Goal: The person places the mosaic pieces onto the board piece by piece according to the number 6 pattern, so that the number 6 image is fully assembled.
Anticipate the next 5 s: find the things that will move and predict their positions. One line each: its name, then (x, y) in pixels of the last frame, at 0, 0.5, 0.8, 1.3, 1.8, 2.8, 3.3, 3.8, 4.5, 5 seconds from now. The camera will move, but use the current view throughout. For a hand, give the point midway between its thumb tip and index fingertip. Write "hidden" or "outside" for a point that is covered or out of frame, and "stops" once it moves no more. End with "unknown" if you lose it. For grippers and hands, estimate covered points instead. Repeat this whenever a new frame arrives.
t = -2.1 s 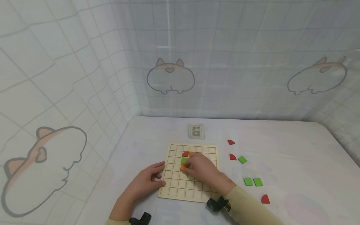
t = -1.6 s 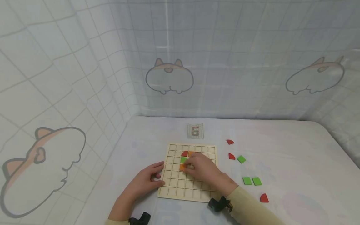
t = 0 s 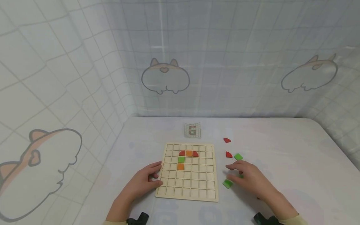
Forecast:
green square tile: (244, 178) (244, 178) (244, 178) (243, 179) (237, 176) (207, 163) (196, 162) (190, 164) (188, 166) (188, 167)
right hand: (222, 174) (233, 177) (236, 181) (238, 182) (232, 179) (202, 166) (190, 166) (183, 169) stops

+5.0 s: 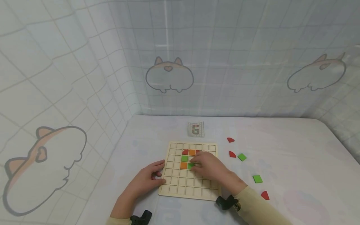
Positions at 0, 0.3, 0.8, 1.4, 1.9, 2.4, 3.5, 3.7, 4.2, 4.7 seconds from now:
red quarter-circle tile: (232, 154) (232, 154) (232, 154) (232, 154) (232, 154) (231, 155) (207, 160) (204, 161) (198, 165) (197, 166)
right hand: (186, 168) (190, 166) (203, 160) (223, 156) (227, 158) (226, 158) (200, 164) (197, 165) (190, 169) (190, 170)

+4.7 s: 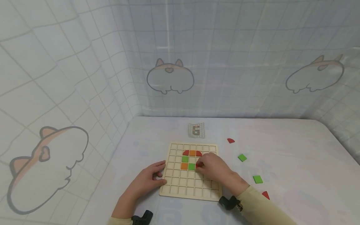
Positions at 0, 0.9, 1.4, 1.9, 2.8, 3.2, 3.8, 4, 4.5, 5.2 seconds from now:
green square tile: (258, 179) (258, 179) (258, 179) (258, 179) (258, 179) (259, 177) (257, 177) (252, 176) (237, 172) (212, 170)
right hand: (191, 171) (202, 167) (217, 168) (234, 172) (250, 178) (251, 181) (250, 181) (245, 180) (231, 175) (206, 174)

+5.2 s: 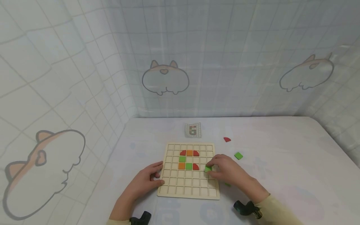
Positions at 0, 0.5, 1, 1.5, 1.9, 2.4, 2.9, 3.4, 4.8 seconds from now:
green square tile: (208, 169) (199, 171) (197, 173) stops
red quarter-circle tile: (262, 192) (262, 192) (262, 192) (262, 192) (262, 192) (262, 192) (262, 192) (262, 192) (256, 185)
right hand: (203, 173) (193, 175) (190, 177) (189, 178) (193, 177) (201, 176) (218, 174) (236, 175) (248, 190)

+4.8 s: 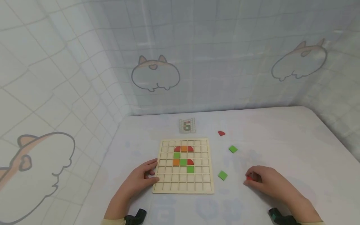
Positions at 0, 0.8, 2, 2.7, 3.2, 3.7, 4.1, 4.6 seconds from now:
red quarter-circle tile: (249, 179) (248, 181) (248, 181) (243, 180) (221, 175) (202, 174) (193, 175) (191, 177)
right hand: (242, 183) (242, 184) (243, 185) (238, 184) (216, 181) (195, 179) (187, 180) (182, 182)

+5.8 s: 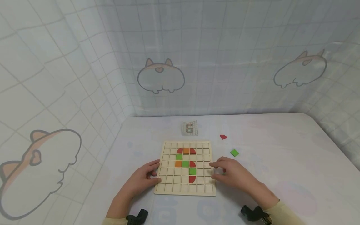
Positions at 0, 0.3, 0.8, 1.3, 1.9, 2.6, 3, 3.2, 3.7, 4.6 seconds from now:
green square tile: (225, 178) (225, 178) (225, 178) (224, 178) (223, 176) (205, 173) (194, 173) (190, 176) (185, 179) (185, 180)
right hand: (206, 173) (215, 176) (218, 180) (219, 181) (218, 179) (200, 177) (189, 177) (183, 180) (179, 182) (176, 184)

